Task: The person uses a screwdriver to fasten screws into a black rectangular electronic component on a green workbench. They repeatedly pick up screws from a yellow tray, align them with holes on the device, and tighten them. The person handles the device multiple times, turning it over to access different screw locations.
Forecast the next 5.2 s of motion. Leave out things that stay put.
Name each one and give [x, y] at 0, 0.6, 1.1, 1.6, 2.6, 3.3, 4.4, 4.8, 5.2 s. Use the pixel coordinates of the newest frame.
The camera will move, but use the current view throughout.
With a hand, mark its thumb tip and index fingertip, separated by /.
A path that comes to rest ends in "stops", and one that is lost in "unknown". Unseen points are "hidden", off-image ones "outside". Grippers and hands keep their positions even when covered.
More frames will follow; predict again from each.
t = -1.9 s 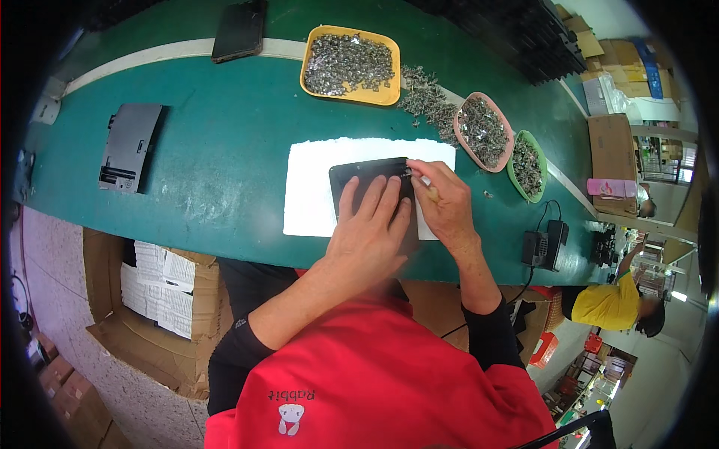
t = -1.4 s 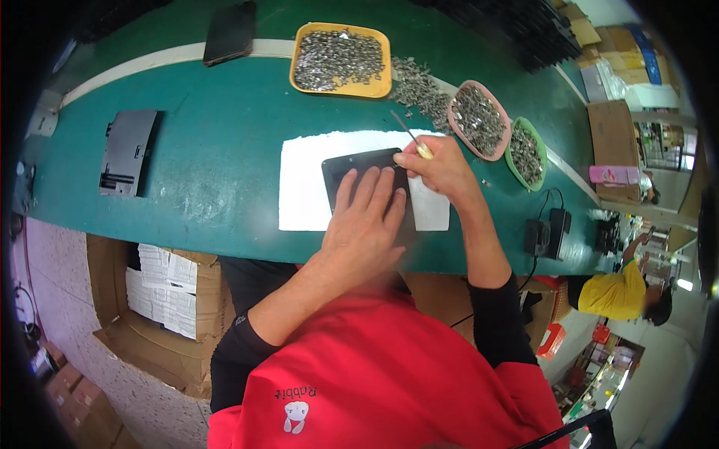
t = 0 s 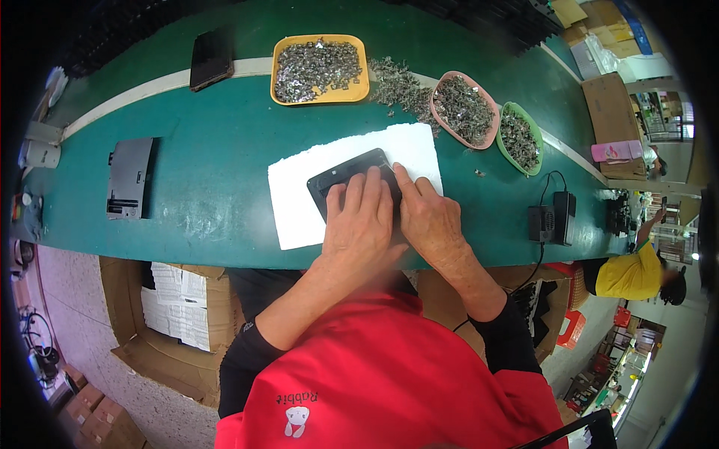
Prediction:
black plastic panel: [362, 200] [363, 199] [362, 197] [363, 201] [383, 209] [388, 206] stops
left hand: [396, 244]/[385, 185] [405, 240]/[391, 181] [403, 237]/[390, 182] [401, 242]/[391, 186] [373, 207]/[356, 180] [381, 209]/[363, 178] [374, 204]/[358, 175] stops
right hand: [407, 197]/[398, 167] [405, 207]/[400, 175] [413, 207]/[404, 167] [409, 195]/[407, 180] [411, 185]/[400, 161] [427, 181]/[402, 159] [427, 175]/[408, 164] [427, 174]/[417, 167] [421, 170]/[415, 165]

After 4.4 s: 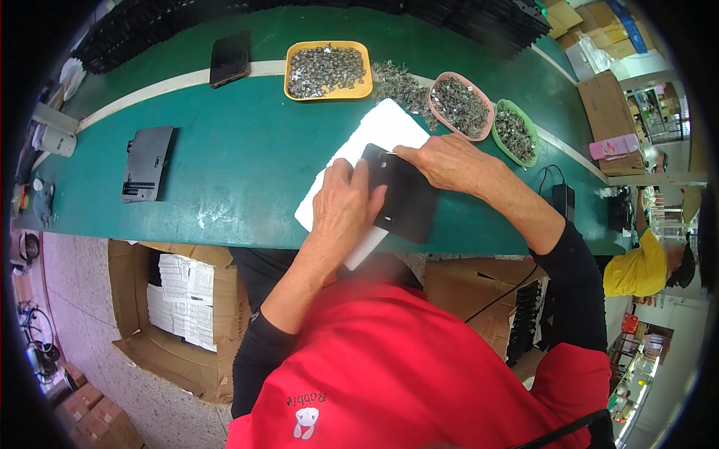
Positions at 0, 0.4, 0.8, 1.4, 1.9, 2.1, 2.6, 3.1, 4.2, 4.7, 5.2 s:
black plastic panel: [393, 193] [392, 194] [393, 195] [388, 192] [345, 227] [351, 225] [360, 210] [353, 208] [361, 194] [362, 194] [332, 187]
yellow-handled screwdriver: [397, 154] [395, 155] [389, 170] [380, 194] [372, 214] [436, 141] [430, 140] [424, 140] [401, 165] [419, 146] [391, 155]
white foam pad: [370, 180] [370, 180] [370, 180] [370, 180] [351, 190] [355, 187] [359, 180] [351, 187] stops
small metal clip: hidden hidden hidden hidden hidden hidden hidden hidden [374, 184] [392, 161] hidden
left hand: [379, 191]/[364, 164] [380, 193]/[365, 160] [380, 193]/[364, 160] [373, 185]/[366, 153] [326, 202]/[332, 175] [331, 193]/[343, 171] [348, 181]/[359, 160] [361, 225]/[322, 175] [367, 192]/[367, 188] [394, 223]/[342, 163] [340, 227]/[343, 157]
right hand: [428, 164]/[410, 156] [427, 163]/[418, 157] [422, 161]/[416, 156] [408, 179]/[411, 168] [384, 224]/[383, 216] [435, 152]/[434, 150] [418, 130]/[425, 128] [402, 147]/[404, 149] [381, 181]/[377, 183] [396, 157]/[394, 161] [384, 164]/[384, 159]

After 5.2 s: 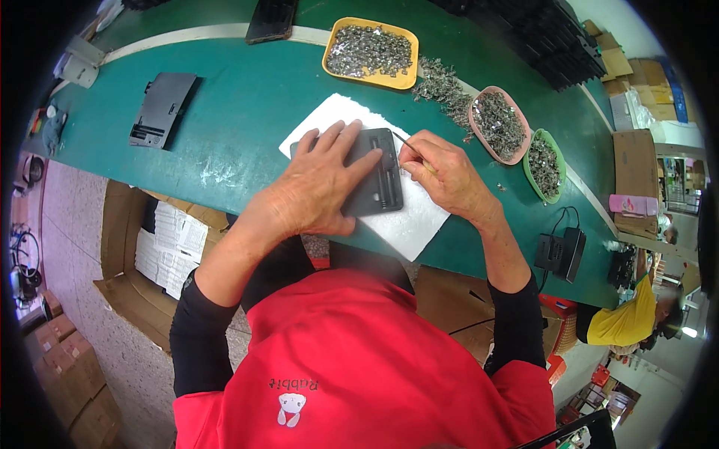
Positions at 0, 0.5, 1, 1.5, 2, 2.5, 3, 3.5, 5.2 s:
black plastic panel: [349, 174] [351, 176] [352, 174] [350, 174] [356, 178] [371, 183] [368, 181] [365, 182] [378, 183]
yellow-handled screwdriver: [419, 156] [398, 153] [392, 160] [402, 193] [429, 174] [417, 175] [415, 174] hidden hidden
left hand: [348, 217]/[368, 145] [354, 217]/[364, 139] [353, 211]/[365, 137] [350, 211]/[365, 139] [372, 220]/[364, 139] [391, 222]/[364, 147] [391, 220]/[366, 148] [391, 214]/[367, 147] [372, 88]/[372, 86]
right hand: [409, 164]/[411, 159] [400, 165]/[401, 159] [398, 168]/[400, 162] [411, 187]/[396, 169] [427, 188]/[418, 158] [436, 201]/[426, 166] [435, 203]/[424, 164] [416, 190]/[419, 189] [410, 166]/[415, 153]

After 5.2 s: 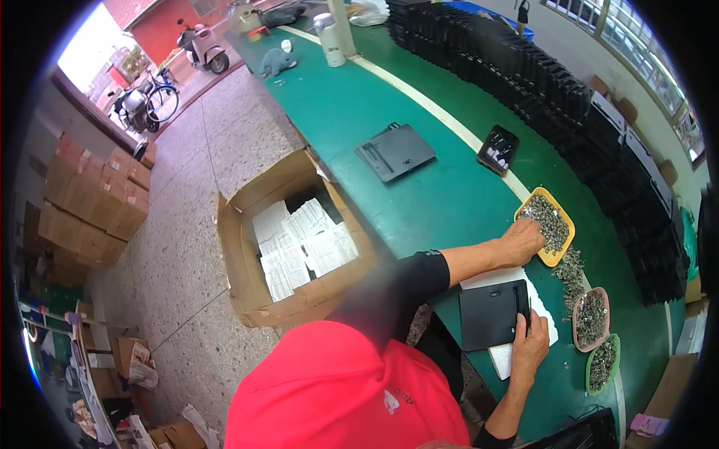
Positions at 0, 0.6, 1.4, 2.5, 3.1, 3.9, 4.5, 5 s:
black plastic panel: [494, 315] [496, 315] [492, 317] [488, 312] [489, 313] [481, 316] stops
yellow-handled screwdriver: hidden hidden hidden [528, 318] [529, 317] [521, 311] [512, 309] [510, 309]
left hand: [528, 247]/[528, 245] [538, 240]/[539, 235] [533, 237]/[536, 233] [506, 275]/[506, 272] [495, 277]/[496, 272] [493, 277]/[496, 273] [491, 280]/[496, 278] [486, 290]/[498, 279]
right hand: [521, 317]/[529, 310] [524, 316]/[531, 309] [519, 317]/[527, 311] [513, 320]/[520, 320] [514, 315]/[520, 311] [509, 312]/[514, 315] [500, 312]/[508, 309] [498, 312]/[506, 308]

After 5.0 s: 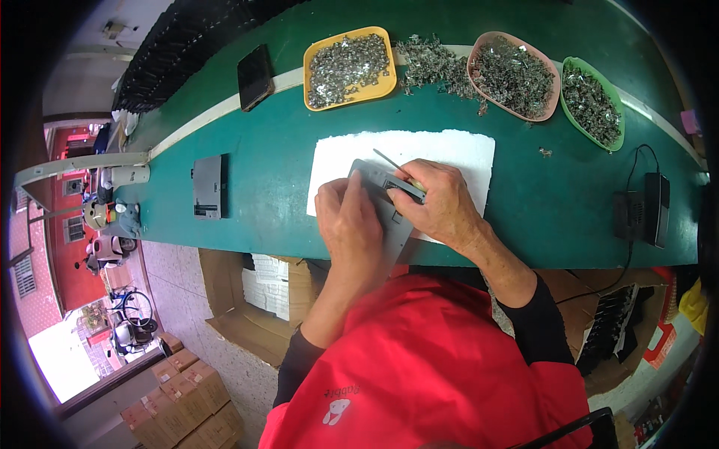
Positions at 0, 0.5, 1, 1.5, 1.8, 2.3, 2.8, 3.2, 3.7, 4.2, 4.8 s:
black plastic panel: [377, 222] [380, 221] [379, 222] [382, 219] [384, 218] [385, 216] [389, 217] [391, 216] [394, 211] [369, 199] [357, 178]
yellow-handled screwdriver: [407, 174] [412, 174] [410, 174] [412, 172] [406, 166] [383, 182] [382, 179] [387, 175] [411, 165] [434, 156] [438, 177]
left hand: [360, 192]/[357, 171] [352, 179]/[346, 174] [351, 180]/[348, 177] [361, 207]/[359, 175] [370, 202]/[356, 177] [377, 198]/[357, 170] [383, 194]/[360, 165] [386, 192]/[365, 165] [378, 180]/[366, 162] [344, 161]/[336, 160] [394, 218]/[394, 205]
right hand: [397, 193]/[403, 178] [398, 191]/[411, 184] [397, 191]/[403, 178] [400, 188]/[409, 183] [417, 183]/[409, 166] [405, 200]/[390, 178] [406, 198]/[392, 173] [410, 197]/[392, 172] [388, 196]/[394, 194] [439, 155]/[430, 149] [436, 185]/[435, 188]

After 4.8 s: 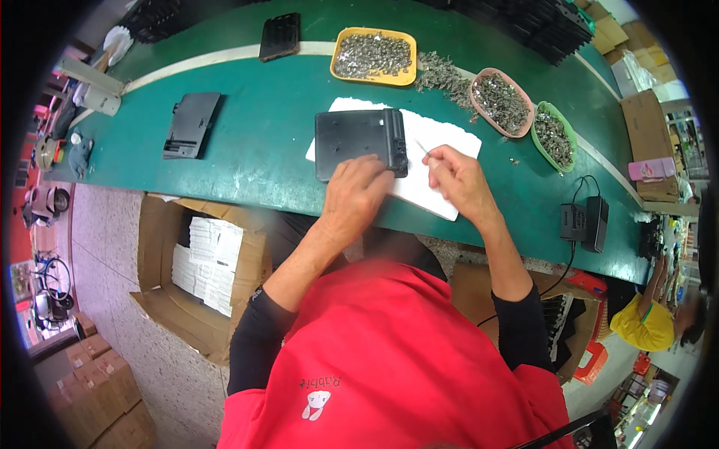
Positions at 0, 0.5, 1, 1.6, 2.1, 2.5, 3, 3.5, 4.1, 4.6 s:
yellow-handled screwdriver: [431, 158] [409, 174] [409, 177] [402, 176] [455, 168] [464, 179] [416, 136] [427, 93] [404, 114] [427, 92]
left hand: [383, 188]/[388, 174] [386, 179]/[387, 163] [382, 181]/[388, 168] [379, 175]/[387, 162] [391, 176]/[389, 145] [393, 178]/[393, 148] [393, 181]/[395, 153] [409, 178]/[402, 142] [408, 179]/[403, 150] [409, 178]/[405, 143]
right hand: [429, 164]/[425, 168] [414, 178]/[413, 184] [423, 190]/[417, 181] [417, 192]/[415, 181] [451, 152]/[442, 146] [439, 181]/[441, 165] [401, 144]/[403, 136] [403, 96]/[411, 105] [391, 119]/[395, 114] [403, 96]/[407, 106]

